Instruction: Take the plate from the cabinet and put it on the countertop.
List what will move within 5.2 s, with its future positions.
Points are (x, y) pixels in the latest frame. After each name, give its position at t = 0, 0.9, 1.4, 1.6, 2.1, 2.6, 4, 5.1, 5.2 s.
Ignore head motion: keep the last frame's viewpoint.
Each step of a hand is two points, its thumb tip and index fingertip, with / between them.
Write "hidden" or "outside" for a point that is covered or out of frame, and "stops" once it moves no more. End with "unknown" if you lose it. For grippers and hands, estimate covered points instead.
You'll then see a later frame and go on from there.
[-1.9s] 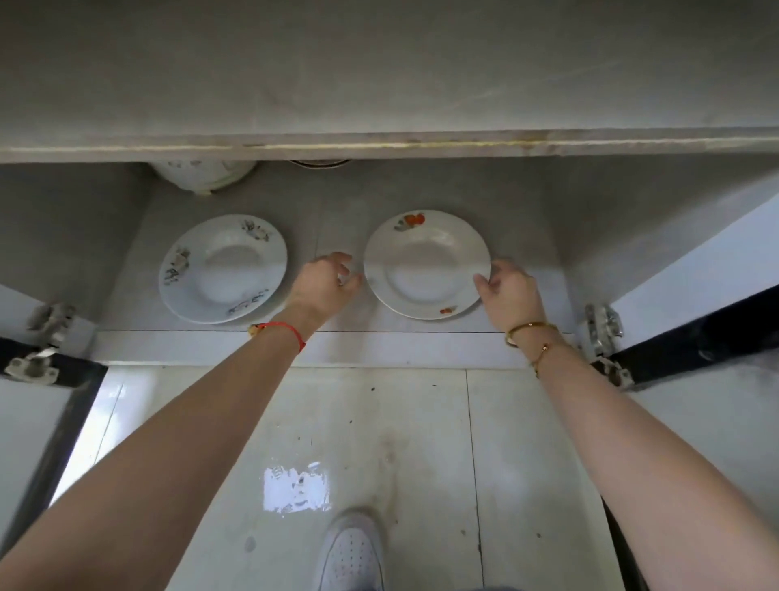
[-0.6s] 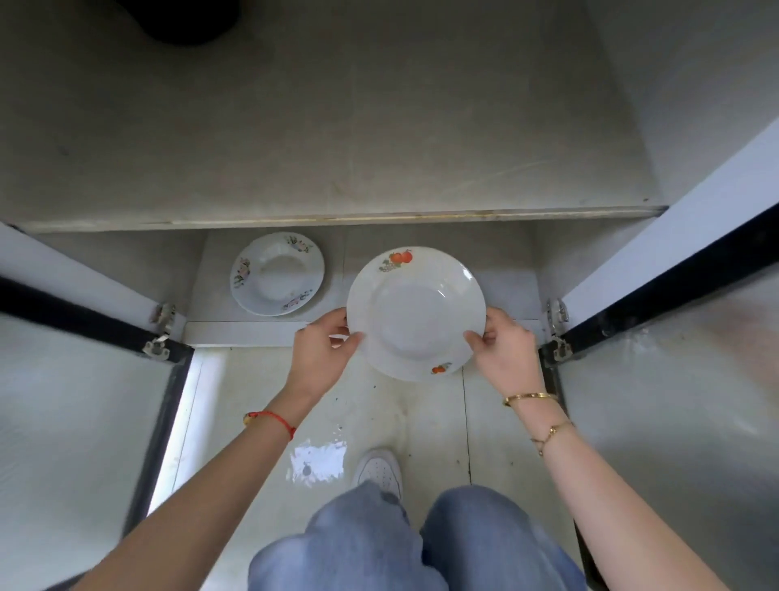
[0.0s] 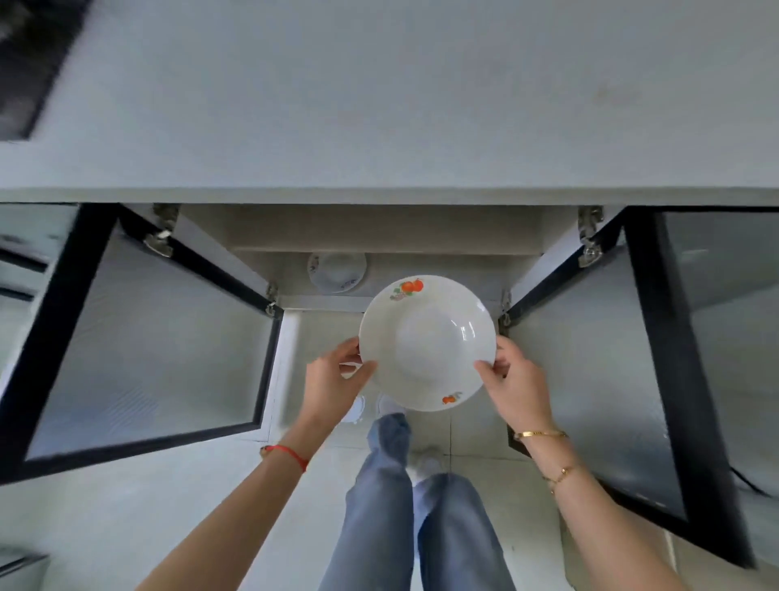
white plate with orange flowers: (427, 342) (158, 155) outside outside outside (182, 9) (171, 16) stops
left hand: (371, 365)/(370, 347) (36, 220)/(35, 164) outside/(5, 10) (44, 21)/(51, 12) (111, 24)/(118, 17) (123, 40)/(129, 35) outside outside outside
right hand: (476, 362)/(483, 341) (283, 186)/(293, 150) (185, 16)/(201, 5) outside (236, 8)/(250, 7) (239, 19)/(252, 14) (149, 42)/outside (275, 445)/(285, 378) (290, 422)/(297, 364)

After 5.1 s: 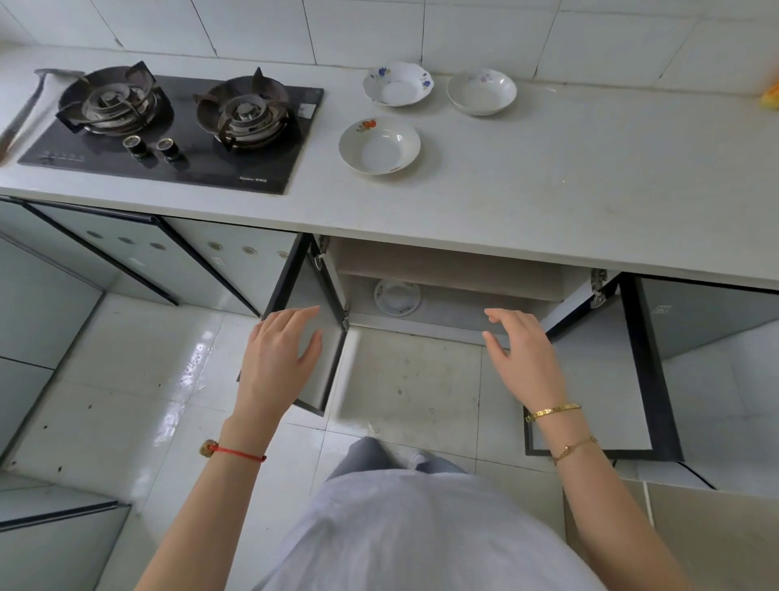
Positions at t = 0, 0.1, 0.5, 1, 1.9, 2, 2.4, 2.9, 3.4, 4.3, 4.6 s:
white plate with three pink floral sprays: (397, 296) (397, 296) (397, 296) (397, 296) (397, 296) (393, 298) (393, 311) (391, 323) (389, 315) (414, 293) (420, 240)
left hand: (314, 334)/(315, 311) (322, 331)/(323, 309) (352, 304)/(351, 290) (367, 309)/(366, 303) (374, 302)/(370, 301) (375, 303)/(373, 302) (374, 318)/(374, 316) (371, 331)/(373, 326) (366, 329)/(369, 322) (365, 323)/(368, 311) (368, 275)/(373, 260)
right hand: (489, 333)/(489, 312) (489, 329)/(489, 310) (459, 307)/(460, 296) (430, 310)/(433, 303) (411, 297)/(418, 295) (411, 298)/(418, 297) (412, 311)/(417, 308) (411, 325)/(414, 321) (413, 325)/(418, 323) (456, 316)/(463, 305) (464, 273)/(471, 263)

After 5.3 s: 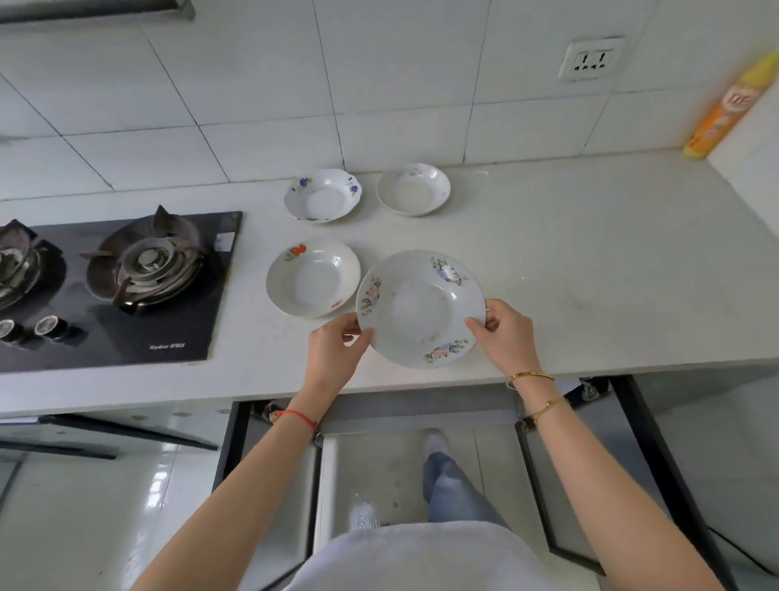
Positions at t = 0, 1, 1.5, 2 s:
white plate with three pink floral sprays: (420, 308) (421, 265) stops
left hand: (369, 332)/(371, 322) (389, 283)/(388, 278) stops
right hand: (469, 320)/(476, 314) (457, 264)/(461, 261) stops

